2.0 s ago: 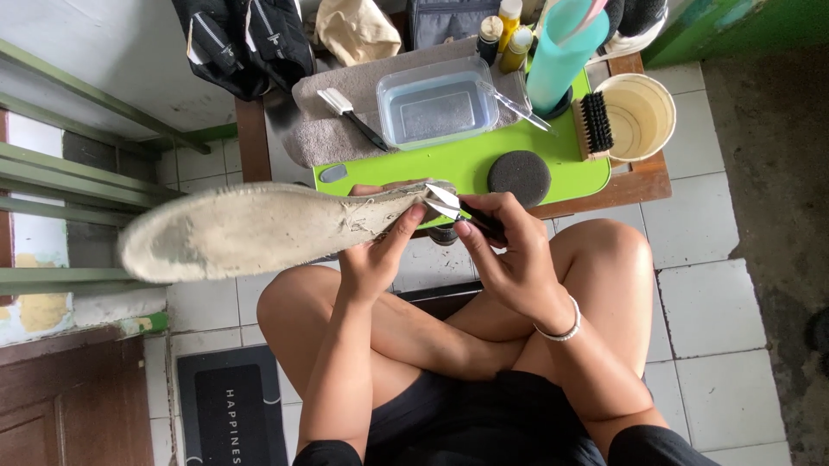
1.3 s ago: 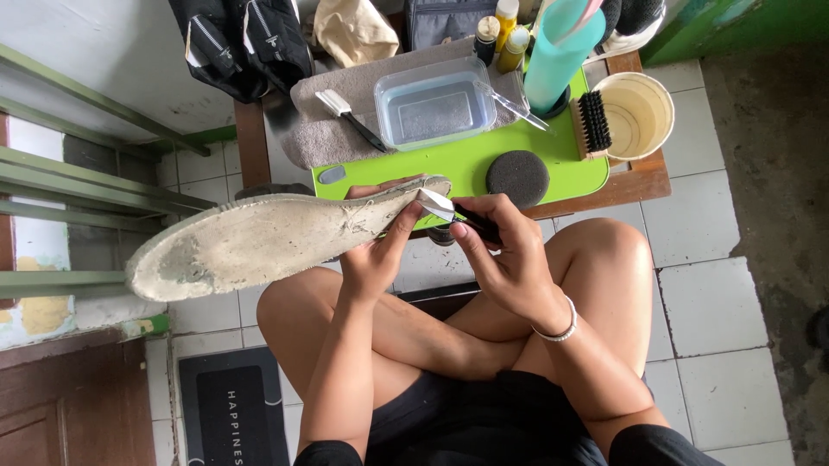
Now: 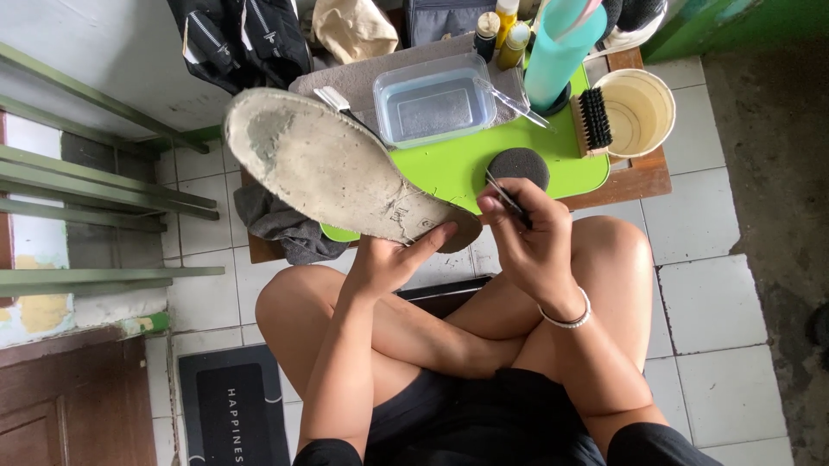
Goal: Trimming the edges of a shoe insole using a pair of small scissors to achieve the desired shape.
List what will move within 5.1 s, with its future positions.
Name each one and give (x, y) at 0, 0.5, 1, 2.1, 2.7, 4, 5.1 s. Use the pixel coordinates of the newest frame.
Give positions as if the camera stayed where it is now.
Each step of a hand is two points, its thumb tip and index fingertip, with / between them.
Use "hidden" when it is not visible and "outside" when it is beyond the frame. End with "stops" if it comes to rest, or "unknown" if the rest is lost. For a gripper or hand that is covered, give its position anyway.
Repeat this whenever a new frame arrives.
worn beige and green shoe insole: (347, 179) (359, 177) (336, 182) (356, 178) (348, 165) (386, 167) (362, 160)
small black-handled scissors: (506, 199) (507, 201) (513, 203) (486, 209) (492, 230) (477, 205) (487, 207)
left hand: (451, 234)/(445, 215) (454, 236)/(449, 219) (444, 227)/(438, 210) (447, 238)/(442, 216) (442, 237)/(435, 217) (457, 238)/(444, 232) (457, 233)/(457, 207)
right hand: (484, 196)/(477, 198) (487, 197)/(484, 195) (490, 210)/(487, 204) (463, 219)/(460, 210) (476, 237)/(482, 238) (469, 207)/(459, 189) (458, 216)/(466, 210)

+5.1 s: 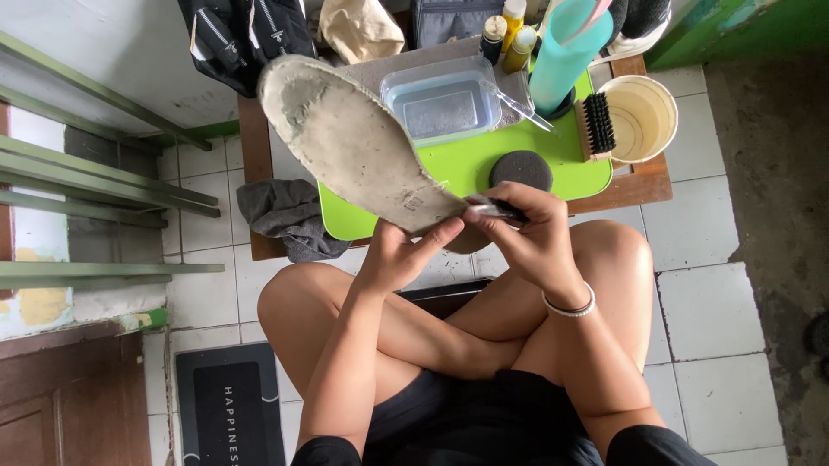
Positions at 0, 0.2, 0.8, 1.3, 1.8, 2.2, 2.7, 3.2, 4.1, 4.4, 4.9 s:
worn beige and green shoe insole: (369, 158) (376, 166) (423, 229) (409, 237) (417, 205) (431, 184) (431, 183) (432, 183) (465, 194) (477, 186) (468, 188)
small black-handled scissors: (492, 207) (496, 198) (474, 208) (472, 206) (433, 211) (432, 212) (432, 212) (431, 213) (524, 187) (537, 184) (525, 185)
left hand: (462, 232)/(461, 206) (416, 194)/(289, 176) (419, 205)/(415, 203) (406, 201)/(401, 211) (378, 187)/(385, 197) (386, 188)/(392, 189) (385, 189)/(393, 195) (387, 190)/(394, 194) (397, 206)/(400, 223) (389, 269)/(389, 274) (426, 218)/(416, 190)
right hand: (463, 215)/(471, 210) (471, 203)/(475, 204) (476, 218)/(469, 215) (469, 218)/(467, 219) (429, 225)/(428, 189) (425, 225)/(436, 201) (425, 219)/(434, 207) (424, 220)/(432, 212) (483, 200)/(530, 162) (499, 190)/(546, 153) (486, 194)/(530, 156)

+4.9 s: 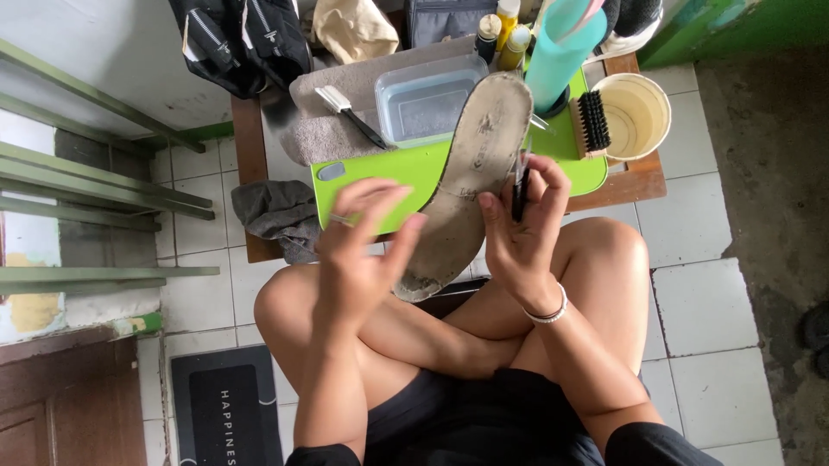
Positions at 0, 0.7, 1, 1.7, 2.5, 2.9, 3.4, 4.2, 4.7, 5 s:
worn beige and green shoe insole: (464, 188) (441, 197) (437, 201) (426, 201) (415, 198) (417, 195) (424, 203) (485, 103) (420, 170) (422, 185)
small black-handled scissors: (521, 184) (488, 193) (486, 193) (460, 190) (425, 226) (429, 222) (502, 179) (568, 102) (481, 125) (525, 101)
left hand: (422, 219)/(412, 190) (384, 189)/(394, 188) (377, 186)/(390, 188) (373, 192)/(386, 196) (371, 195)/(377, 187) (364, 196)/(372, 188) (357, 197)/(368, 187) (397, 226)/(400, 241) (387, 199)/(410, 147) (405, 194)/(412, 160)
right hand: (482, 193)/(525, 155) (457, 199)/(492, 162) (456, 201)/(493, 163) (444, 205)/(464, 170) (429, 226)/(435, 198) (455, 207)/(463, 180) (488, 188)/(496, 163) (517, 102)/(550, 138) (449, 142)/(465, 152) (483, 122)/(451, 141)

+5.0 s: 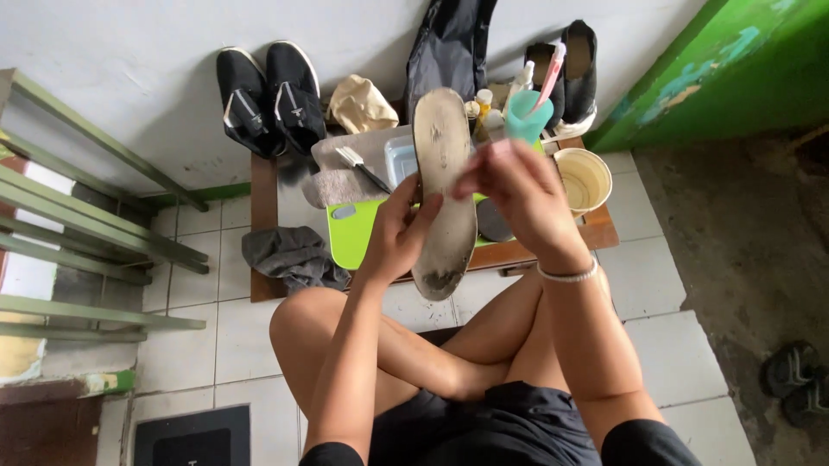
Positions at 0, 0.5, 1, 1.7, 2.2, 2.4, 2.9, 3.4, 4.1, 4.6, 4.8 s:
worn beige and green shoe insole: (446, 194) (442, 209) (415, 160) (411, 156) (383, 169) (380, 176) (367, 181) (366, 184) (393, 170) (457, 190) (465, 195)
small black-handled scissors: (529, 135) (604, 96) (553, 124) (521, 178) (502, 181) (494, 181) (511, 162) (485, 184) (500, 195) (519, 170) (516, 184)
left hand: (433, 199)/(439, 177) (430, 220)/(437, 193) (423, 152)/(397, 125) (452, 170)/(445, 171) (446, 189)/(442, 214) (445, 203)/(439, 195) (443, 203)/(416, 174) (448, 208)/(421, 174) (436, 182)/(419, 234) (457, 221)/(461, 223) (459, 218)/(466, 217)
right hand: (500, 145)/(476, 159) (600, 104)/(562, 113) (544, 131)/(525, 156) (508, 172)/(506, 201) (486, 171)/(485, 167) (486, 178)/(483, 171) (486, 166)/(479, 172) (475, 179)/(473, 173) (467, 198)/(472, 198) (485, 175)/(486, 175) (476, 186)/(484, 182)

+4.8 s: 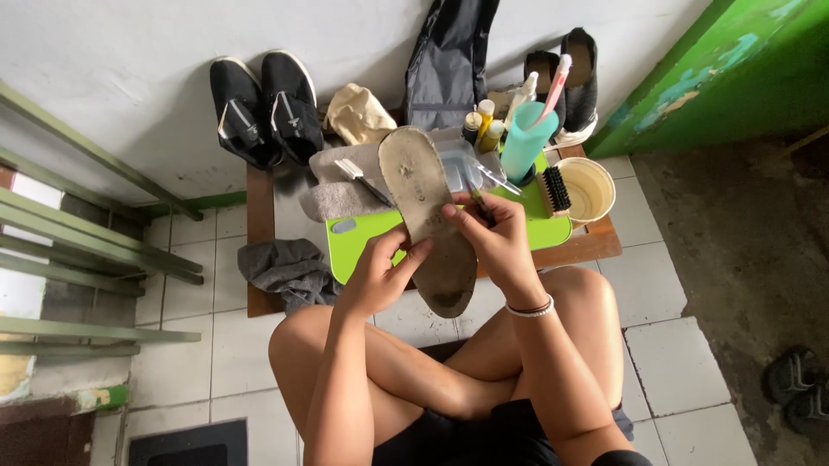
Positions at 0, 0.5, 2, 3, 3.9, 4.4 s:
worn beige and green shoe insole: (430, 220) (420, 220) (342, 228) (350, 227) (367, 229) (364, 230)
small black-handled scissors: (481, 205) (486, 207) (448, 237) (441, 237) (458, 229) (450, 237)
left hand: (426, 245)/(434, 243) (408, 207)/(412, 183) (391, 226)/(394, 236) (397, 230)/(403, 243) (408, 234)/(413, 244) (408, 233)/(411, 245)
right hand: (441, 210)/(449, 204) (473, 209)/(448, 193) (434, 240)/(450, 226) (430, 238)/(446, 228) (456, 230)/(461, 226) (440, 239)/(454, 237)

